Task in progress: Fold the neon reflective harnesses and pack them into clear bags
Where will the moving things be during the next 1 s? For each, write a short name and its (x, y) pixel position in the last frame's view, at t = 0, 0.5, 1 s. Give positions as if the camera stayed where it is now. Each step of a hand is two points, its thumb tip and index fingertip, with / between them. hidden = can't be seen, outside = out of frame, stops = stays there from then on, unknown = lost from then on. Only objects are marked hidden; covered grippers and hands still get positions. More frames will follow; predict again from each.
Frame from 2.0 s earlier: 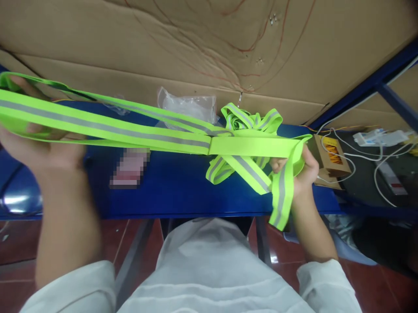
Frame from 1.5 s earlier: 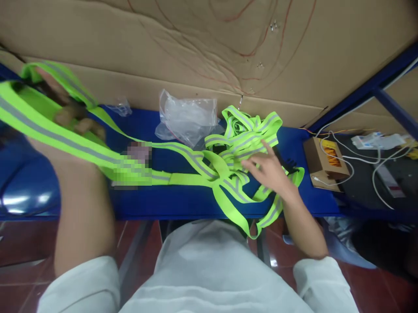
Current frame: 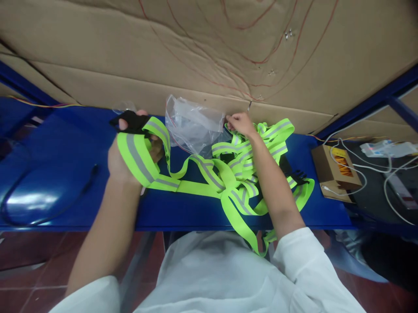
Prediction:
left hand: (113, 120)/(142, 114) (139, 122)/(160, 122) (143, 123)/(163, 124)
right hand: (226, 116)/(229, 128) (229, 108)/(227, 119) (228, 110)/(226, 121)

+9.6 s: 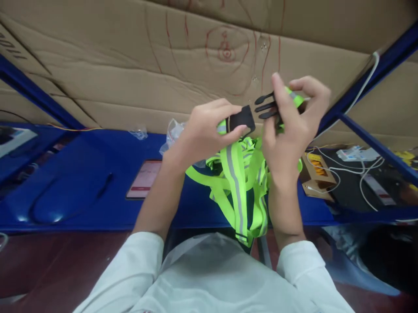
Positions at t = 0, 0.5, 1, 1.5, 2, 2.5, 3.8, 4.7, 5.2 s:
neon reflective harness with black buckle: (243, 170) (226, 167) (224, 175) (224, 173) (218, 166) (216, 161) (223, 163) stops
left hand: (246, 125)/(247, 115) (228, 116)/(230, 109) (220, 124)/(223, 119) (224, 119)/(224, 117) (220, 108)/(227, 101) (226, 118)/(222, 85) (230, 112)/(232, 112) (230, 116)/(226, 107) (232, 116)/(230, 114)
right hand: (278, 111)/(275, 73) (259, 110)/(244, 79) (245, 115)/(230, 82) (237, 116)/(232, 76) (222, 120)/(221, 87) (227, 131)/(236, 84) (225, 115)/(217, 112) (227, 120)/(219, 123) (227, 118)/(229, 126)

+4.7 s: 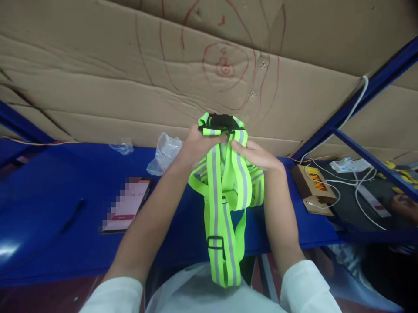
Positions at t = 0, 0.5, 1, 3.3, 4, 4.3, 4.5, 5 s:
neon reflective harness with black buckle: (224, 191) (225, 187) (227, 188) (233, 171) (239, 181) (231, 184) (233, 190) (234, 192)
left hand: (232, 134)/(226, 124) (235, 136)/(231, 132) (243, 150)/(239, 136) (245, 140)/(240, 125) (248, 155)/(248, 135) (243, 155)/(244, 138) (243, 161)/(246, 144) unknown
right hand: (229, 140)/(218, 141) (228, 136)/(229, 144) (231, 128)/(228, 136) (280, 177)/(285, 145) (242, 151)/(237, 121) (236, 161)/(229, 127) (233, 160)/(223, 133) (223, 160)/(220, 134)

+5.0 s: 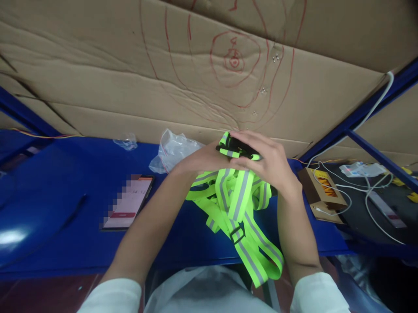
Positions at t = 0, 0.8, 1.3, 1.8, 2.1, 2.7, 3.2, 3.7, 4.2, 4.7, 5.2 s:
neon reflective harness with black buckle: (240, 198) (248, 191) (241, 186) (232, 190) (233, 194) (249, 178) (250, 173) (244, 177) (246, 175) (256, 165) (241, 164)
right hand: (230, 163)/(227, 135) (254, 136)/(260, 147) (260, 132)/(259, 141) (238, 148)/(237, 136) (232, 160)/(227, 134) (257, 137)/(254, 122) (268, 128)/(262, 123) (263, 129)/(257, 124) (240, 154)/(242, 128) (277, 127)/(264, 129) (271, 124)/(255, 125)

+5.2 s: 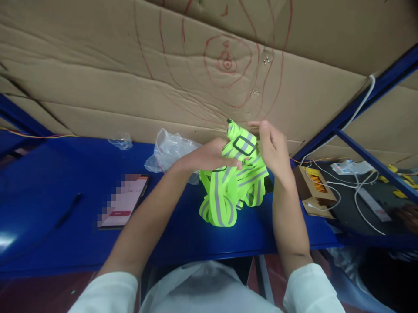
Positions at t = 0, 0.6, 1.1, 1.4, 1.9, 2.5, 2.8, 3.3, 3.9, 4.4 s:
neon reflective harness with black buckle: (234, 161) (243, 155) (252, 153) (252, 149) (254, 145) (243, 152) (235, 154) (235, 157) (231, 154) (228, 144)
left hand: (244, 166)/(242, 166) (249, 166)/(249, 154) (258, 169)/(259, 155) (251, 164)/(249, 165) (262, 168)/(258, 156) (249, 172)/(250, 161) (245, 167)/(247, 158) (246, 171)/(248, 165) (226, 171)/(228, 166) (234, 160)/(239, 152)
right hand: (260, 123)/(247, 124) (240, 137)/(248, 122) (254, 129)/(264, 112) (253, 138)/(265, 114) (250, 137)/(262, 113) (256, 123)/(243, 131) (250, 134)/(237, 132) (246, 158)/(231, 130) (251, 150)/(252, 132) (251, 124)/(245, 119)

